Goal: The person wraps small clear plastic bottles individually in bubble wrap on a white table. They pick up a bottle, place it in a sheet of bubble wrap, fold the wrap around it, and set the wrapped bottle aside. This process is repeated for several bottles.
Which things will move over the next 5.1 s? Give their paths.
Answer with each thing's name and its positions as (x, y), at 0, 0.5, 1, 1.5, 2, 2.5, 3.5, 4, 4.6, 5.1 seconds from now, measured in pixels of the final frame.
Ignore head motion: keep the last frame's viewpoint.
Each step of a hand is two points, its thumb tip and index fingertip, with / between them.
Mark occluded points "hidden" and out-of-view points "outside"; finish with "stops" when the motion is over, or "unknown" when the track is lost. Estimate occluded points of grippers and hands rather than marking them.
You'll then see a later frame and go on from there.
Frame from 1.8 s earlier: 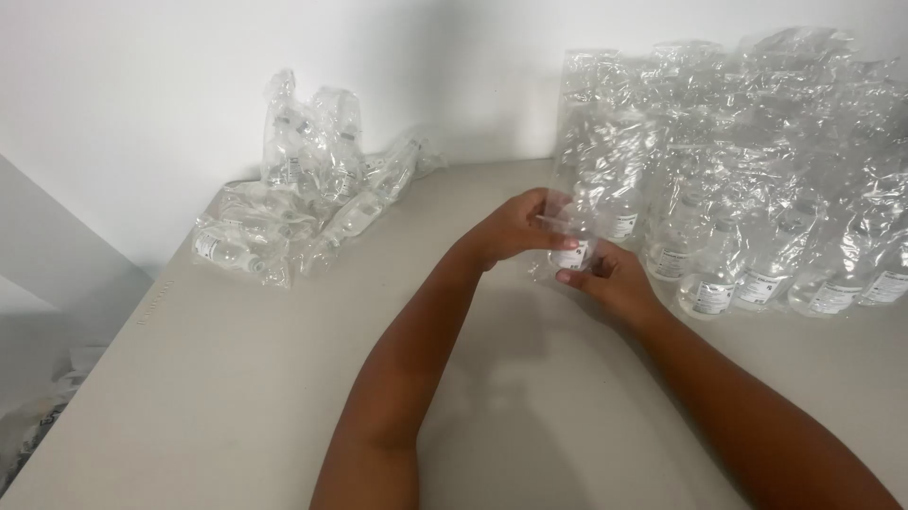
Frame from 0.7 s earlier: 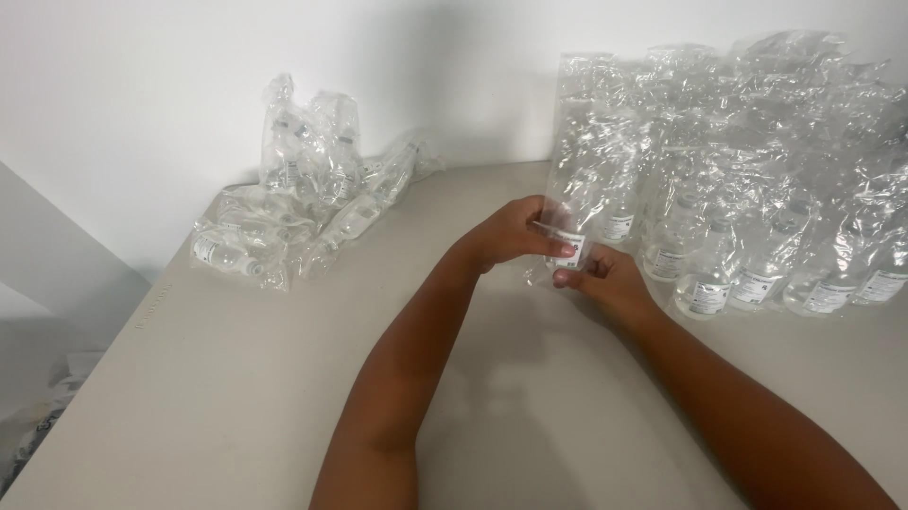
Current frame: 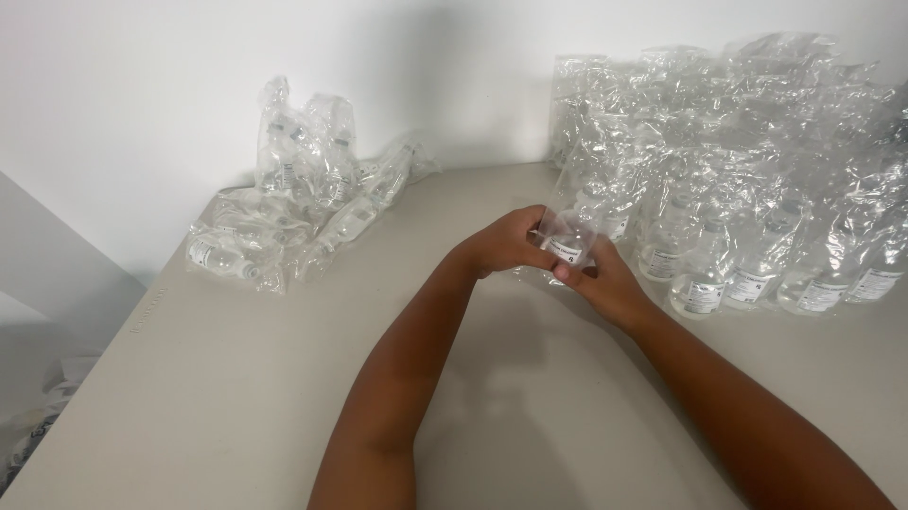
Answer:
small clear bottle in plastic wrap: (570, 237) (567, 251) (564, 252) (561, 263) (568, 270) (575, 277) (573, 275) (566, 274) stops
left hand: (561, 268)/(562, 233) (562, 286)/(580, 245) (555, 291)/(575, 245) (550, 302)/(564, 252) (555, 309)/(574, 268) (563, 317)/(584, 270) (564, 256)/(570, 235) (558, 206)/(558, 200) (543, 187)/(544, 165) (549, 192)/(545, 189)
right hand: (558, 264)/(574, 221) (581, 242)/(570, 227) (588, 231)/(571, 234) (656, 187)/(633, 172) (583, 236)/(567, 218) (610, 200)/(588, 197) (559, 308)/(556, 271) (553, 314)/(548, 276) stops

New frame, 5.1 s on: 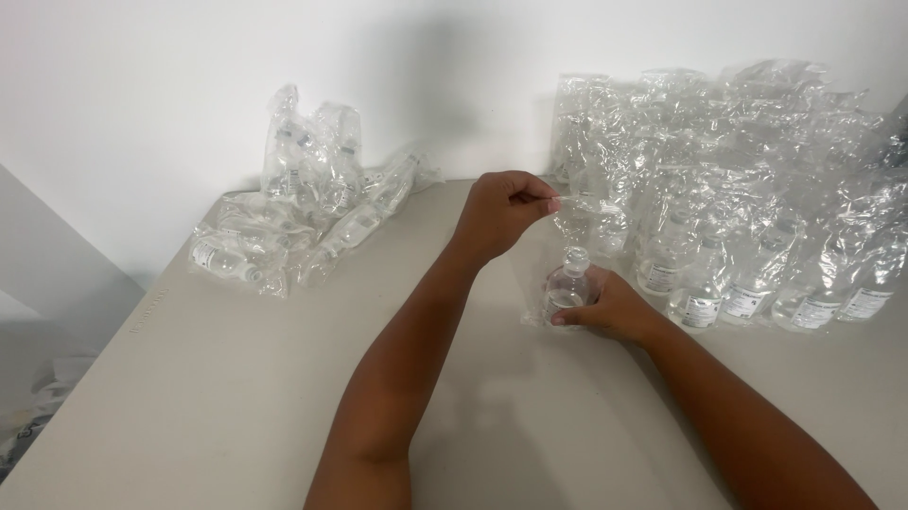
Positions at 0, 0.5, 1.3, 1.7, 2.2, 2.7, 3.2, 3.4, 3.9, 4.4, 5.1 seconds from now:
left hand: (556, 204)/(551, 200) (585, 270)/(584, 222) (586, 252)/(587, 242) (587, 235)/(588, 227) (597, 228)/(596, 220) (588, 218)/(590, 210) (585, 260)/(591, 223) (594, 252)/(591, 241) (584, 218)/(593, 206) (571, 265)/(569, 204) (570, 222)/(565, 214)

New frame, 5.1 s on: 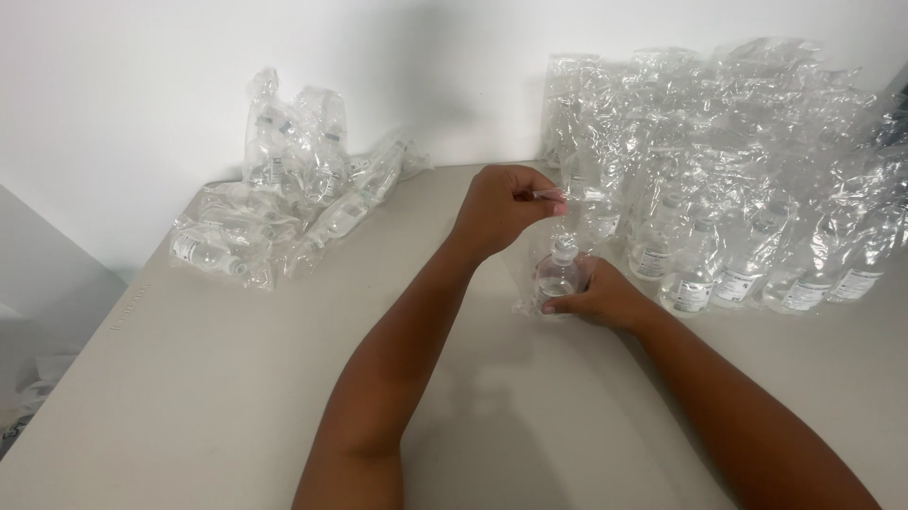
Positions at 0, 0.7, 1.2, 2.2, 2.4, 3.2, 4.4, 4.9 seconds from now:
left hand: (562, 209)/(557, 200) (559, 196)/(555, 191) (556, 266)/(549, 239) (548, 231)/(543, 225) (545, 221)/(541, 213) (536, 284)/(529, 267) (542, 239)/(536, 217) (565, 258)/(565, 234)
right hand: (546, 310)/(541, 274) (545, 312)/(541, 273) (548, 309)/(549, 278) (549, 309)/(543, 274) (548, 310)/(543, 275) (548, 313)/(544, 282) (553, 310)/(546, 277) (563, 286)/(562, 270)

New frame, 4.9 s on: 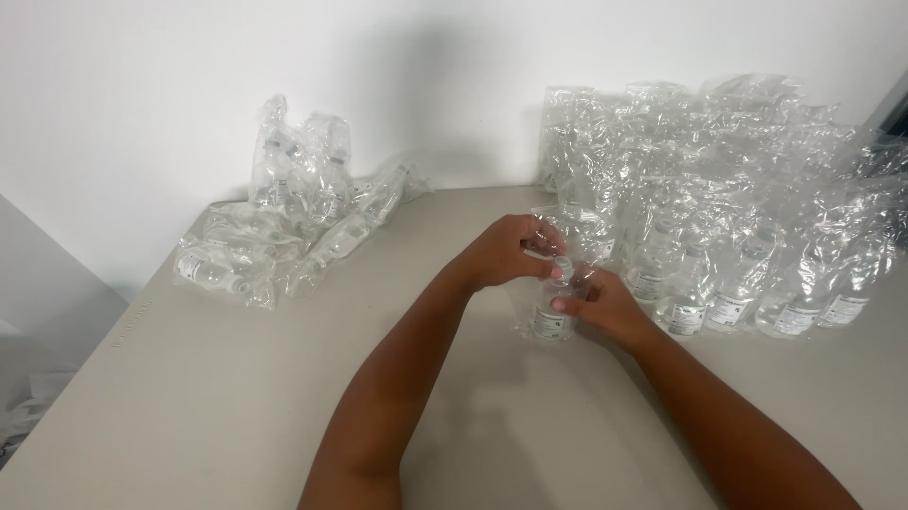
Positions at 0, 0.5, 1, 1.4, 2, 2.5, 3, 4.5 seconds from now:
small clear bottle in plastic wrap: (556, 299) (555, 301) (557, 301) (558, 301) (561, 304) (557, 304) (568, 291) (591, 259)
left hand: (558, 276)/(558, 253) (563, 280)/(561, 245) (566, 280)/(562, 255) (567, 283)/(563, 254) (570, 283)/(565, 255) (566, 294)/(568, 243) (548, 315)/(545, 285) (589, 274)/(567, 247)
right hand: (556, 304)/(555, 288) (585, 270)/(576, 255) (602, 256)/(592, 251) (601, 265)/(596, 255) (605, 259)/(603, 255) (603, 282)/(601, 259) (583, 306)/(596, 316) (577, 304)/(589, 290)

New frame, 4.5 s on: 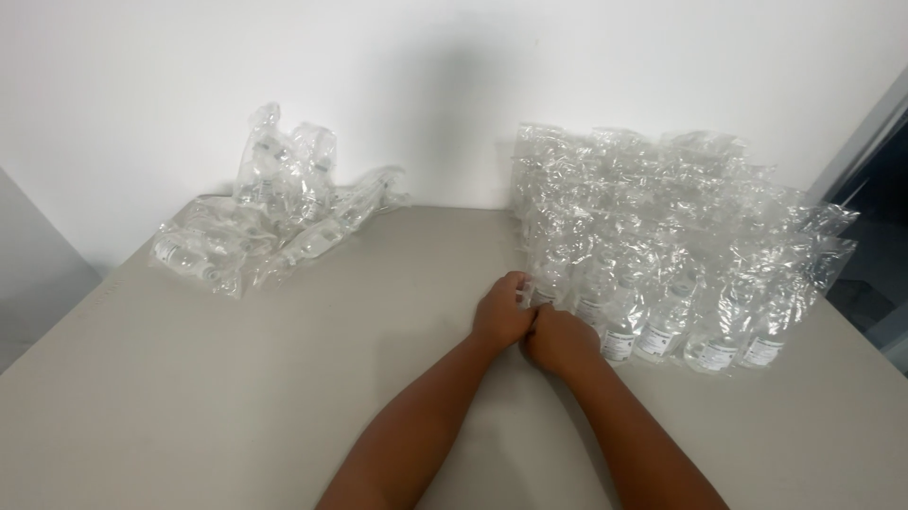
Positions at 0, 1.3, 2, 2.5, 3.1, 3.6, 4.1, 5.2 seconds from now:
small clear bottle in plastic wrap: (546, 293) (551, 283) (529, 287) hidden hidden hidden hidden hidden
small clear bottle in plastic wrap: (316, 239) (316, 239) (316, 239) (364, 223) (391, 230) (417, 279) (454, 325) (570, 352)
left hand: (544, 307)/(527, 279) (533, 307)/(527, 280) (491, 263)/(481, 238) (338, 270)/(328, 234) (358, 264)/(345, 241) (331, 288)/(331, 262) (387, 293)/(368, 289) (562, 293)/(558, 304)
right hand: (528, 334)/(542, 322) (531, 330)/(543, 331) (491, 347)/(513, 350) (372, 357)/(371, 328) (339, 297)/(340, 238) (343, 324)/(374, 299) (398, 369)/(418, 353) (556, 394)/(567, 360)

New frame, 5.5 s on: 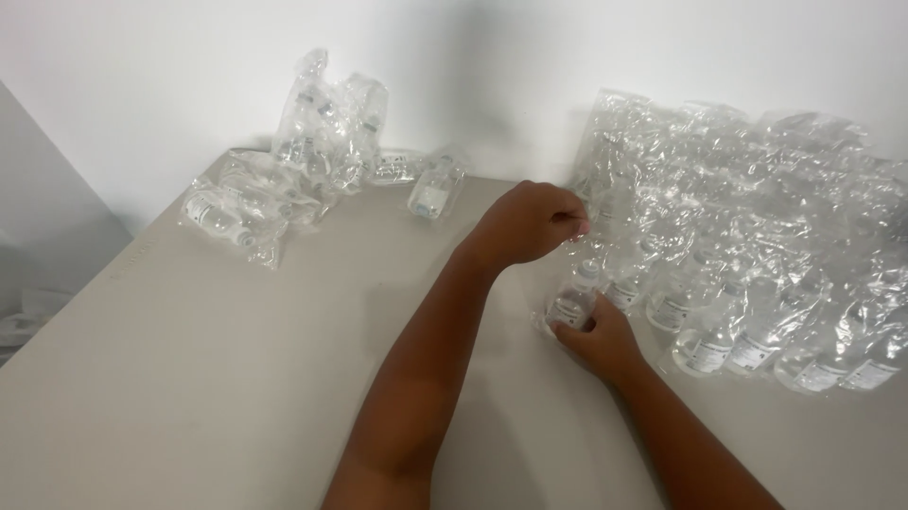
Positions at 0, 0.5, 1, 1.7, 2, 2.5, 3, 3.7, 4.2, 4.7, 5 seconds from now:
small clear bottle in plastic wrap: (576, 300) (575, 294) (590, 286) (585, 277) (586, 277) (581, 280) (578, 280) (573, 293) (562, 296) (551, 294) (551, 293)
left hand: (585, 227)/(577, 230) (621, 236)/(610, 233) (594, 284)/(591, 265) (604, 252)/(602, 232) (603, 254)/(600, 228) (608, 246)/(608, 229) (606, 243)/(603, 234) (599, 247)/(612, 246) (588, 227)/(601, 234) (550, 276)/(555, 248) (545, 315)/(549, 275)
right hand: (556, 327)/(565, 300) (557, 326)/(565, 299) (577, 311)/(579, 290) (573, 313)/(573, 297) (571, 312)/(573, 295) (563, 315)/(569, 299) (558, 317)/(568, 304) (571, 302)/(565, 284) (558, 306)/(555, 285) (549, 303)/(549, 288) (541, 319)/(547, 297)

